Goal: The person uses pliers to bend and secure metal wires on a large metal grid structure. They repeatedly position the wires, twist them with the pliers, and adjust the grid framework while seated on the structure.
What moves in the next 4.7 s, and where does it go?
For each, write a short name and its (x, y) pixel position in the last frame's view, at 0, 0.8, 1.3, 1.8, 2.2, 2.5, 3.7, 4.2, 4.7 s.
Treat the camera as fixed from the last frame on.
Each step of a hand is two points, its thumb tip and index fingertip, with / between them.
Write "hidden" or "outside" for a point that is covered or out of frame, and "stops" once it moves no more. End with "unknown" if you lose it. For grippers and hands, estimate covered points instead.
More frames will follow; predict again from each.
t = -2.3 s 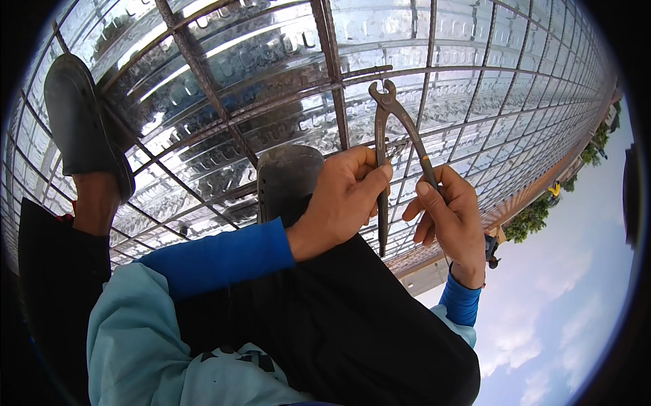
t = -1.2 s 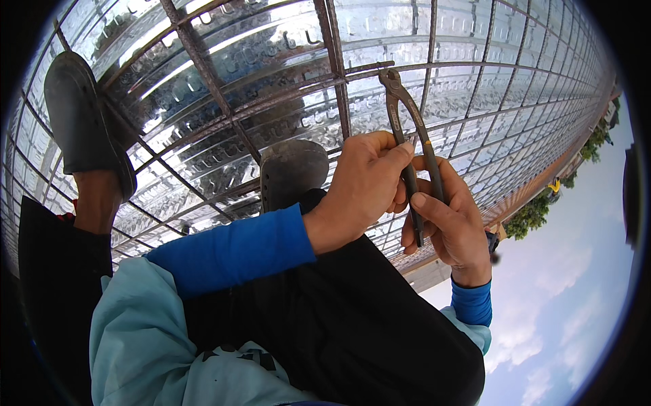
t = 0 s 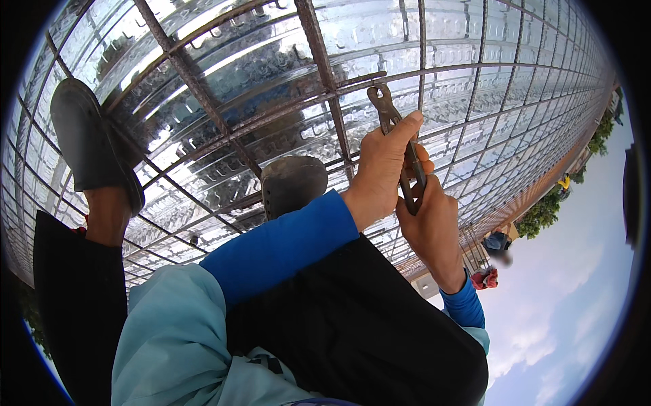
rusty metal pincer pliers: (399, 140) (397, 142) (389, 130) (384, 140) (391, 162) (372, 142) (374, 145) (373, 137) (349, 122)
left hand: (412, 116)/(414, 135) (401, 110)/(411, 141) (414, 121)/(405, 138) (410, 130)/(395, 140) (374, 147)/(367, 140) (352, 68)/(350, 65) (350, 66)/(351, 59) (343, 42)/(348, 29) (370, 12)/outside
right hand: (397, 203)/(411, 194) (384, 205)/(391, 202) (381, 185)/(386, 191) (377, 178)/(374, 171) (379, 192)/(370, 180) (364, 172)/(359, 167) (375, 181)/(376, 182) (371, 173)/(371, 175) (334, 156)/(330, 153)

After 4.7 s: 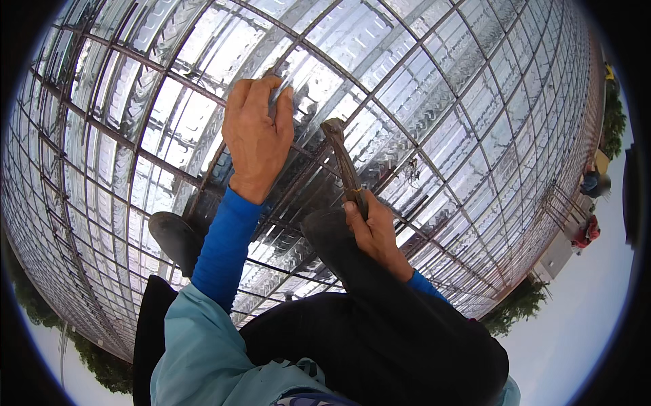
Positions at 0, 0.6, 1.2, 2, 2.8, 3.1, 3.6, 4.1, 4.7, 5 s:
rusty metal pincer pliers: (348, 171) (435, 199) (433, 195) (462, 212) stops
bunch of thin tie wires: (411, 168) (411, 168) (440, 171) (465, 191) (470, 197) (476, 200) (478, 207) (470, 206) (469, 207) (469, 212)
left hand: (291, 94)/(282, 85) (397, 177)/(413, 169) (430, 169)/(429, 168) (453, 190)/(450, 193) (455, 198)/(456, 194) (468, 204)/(463, 197) (470, 203)/(466, 214) (457, 204)/(455, 206) (458, 203)/(457, 200) (466, 204)/(458, 205)
right hand: (349, 202)/(350, 199) (410, 213)/(409, 216) (413, 215)/(428, 213) (476, 194)/(468, 188) (481, 203)/(477, 193) (479, 209)/(479, 201) (493, 211)/(477, 208) (497, 209)/(490, 196) (477, 226)/(479, 224) (476, 224)/(466, 223)

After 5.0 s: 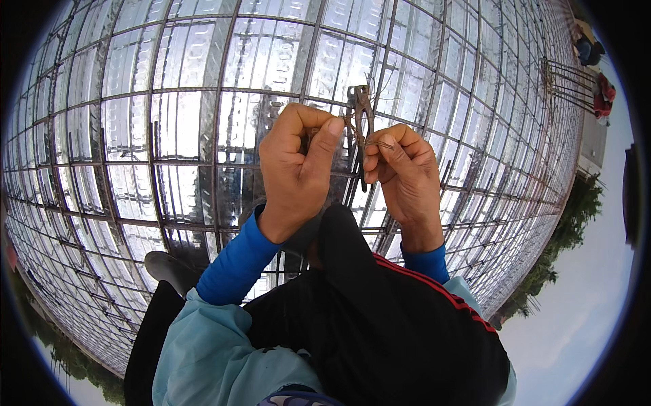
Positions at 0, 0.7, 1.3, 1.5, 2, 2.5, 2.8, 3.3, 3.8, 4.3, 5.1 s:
bunch of thin tie wires: (353, 127) (376, 122) (341, 110) (338, 111) (341, 126) (347, 143) (369, 124) (347, 139) (360, 141) (366, 121) (353, 105)
left hand: (334, 121)/(330, 129) (352, 121)/(343, 124) (328, 98)/(318, 112) (321, 101)/(317, 112) (323, 125)/(315, 117) (344, 144)/(339, 132) (355, 133)/(352, 124) (337, 127)/(356, 136) (351, 142)/(366, 132) (339, 114)/(359, 118) (331, 96)/(352, 106)
right hand: (390, 135)/(378, 142) (410, 119)/(416, 118) (349, 176)/(356, 168) (345, 174)/(355, 173) (364, 155)/(361, 135) (404, 113)/(382, 90) (411, 110)/(406, 103) (399, 106)/(372, 87) (400, 106)/(373, 99) (399, 115)/(394, 107) (396, 126)/(390, 122)

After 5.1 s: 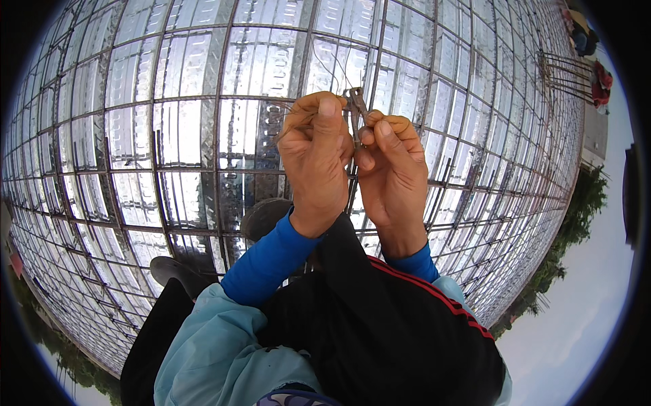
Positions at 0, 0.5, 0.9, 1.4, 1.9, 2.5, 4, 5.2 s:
bunch of thin tie wires: (344, 106) (346, 102) (337, 112) (346, 108) (349, 117) (355, 134) (355, 136) (331, 135)
left hand: (321, 97)/(343, 107) (318, 93)/(339, 100) (341, 124)/(344, 107) (344, 118)/(345, 117) (343, 128)/(344, 131) (343, 134)/(343, 144) (317, 135)/(354, 148) (318, 141)/(333, 141)
right hand: (388, 124)/(382, 120) (384, 128)/(380, 121) (396, 114)/(405, 96) (365, 100)/(373, 89) (372, 91)/(378, 86) (378, 104)/(362, 97) (397, 83)/(385, 81) (349, 114)/(334, 93)

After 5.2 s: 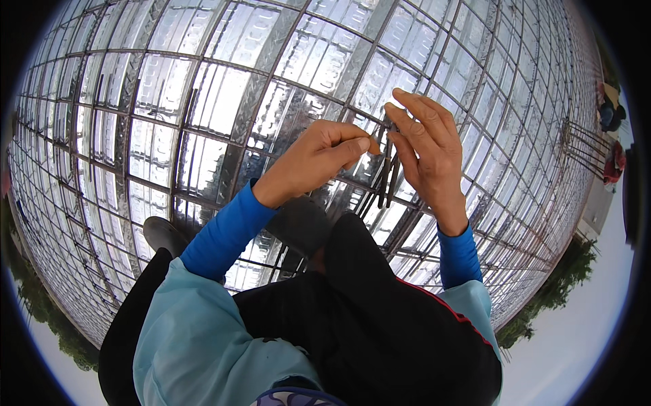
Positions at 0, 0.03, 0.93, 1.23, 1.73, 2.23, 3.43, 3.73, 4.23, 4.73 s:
bunch of thin tie wires: (374, 145) (374, 148) (339, 140) (283, 122) (259, 123) (243, 121) (221, 102) (213, 98) (197, 102) (202, 101)
left hand: (362, 147)/(374, 151) (363, 150)/(374, 154) (318, 153)/(334, 131) (276, 110)/(286, 98) (246, 118)/(261, 104) (215, 113)/(233, 112) (178, 108)/(178, 95) (191, 95)/(194, 92) (182, 107)/(186, 104) (195, 104)/(195, 105)
right hand: (396, 131)/(393, 108) (396, 133)/(391, 112) (351, 136)/(344, 143) (285, 126)/(290, 97) (268, 136)/(263, 118) (256, 130)/(241, 116) (228, 111)/(229, 100) (217, 106)/(216, 98) (200, 102)/(204, 99) (203, 109)/(204, 99)

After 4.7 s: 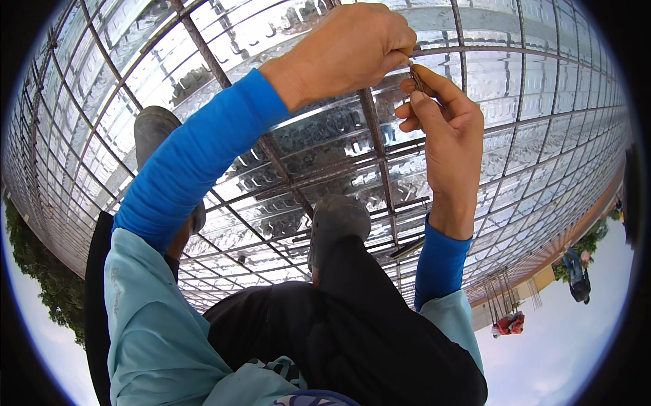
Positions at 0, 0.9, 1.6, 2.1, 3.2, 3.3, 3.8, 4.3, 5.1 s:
bunch of thin tie wires: (414, 73) (412, 65) (403, 53) (401, 49) hidden hidden (402, 51) (426, 38) (427, 14)
left hand: (404, 62)/(397, 56) (403, 66)/(402, 60) (396, 57)/(392, 46) (410, 63)/(401, 49) (399, 31)/(395, 34) (401, 30)/(396, 33) (408, 43)/(401, 41) (408, 36)/(402, 35) (402, 9)/outside
right hand: (416, 92)/(412, 68) (426, 60)/(424, 57) (461, 65)/(435, 58) (422, 47)/(417, 56) (418, 66)/(417, 57) (413, 64)/(415, 55) (415, 54)/(411, 50) (400, 54)/(407, 62) (353, 77)/(383, 49)

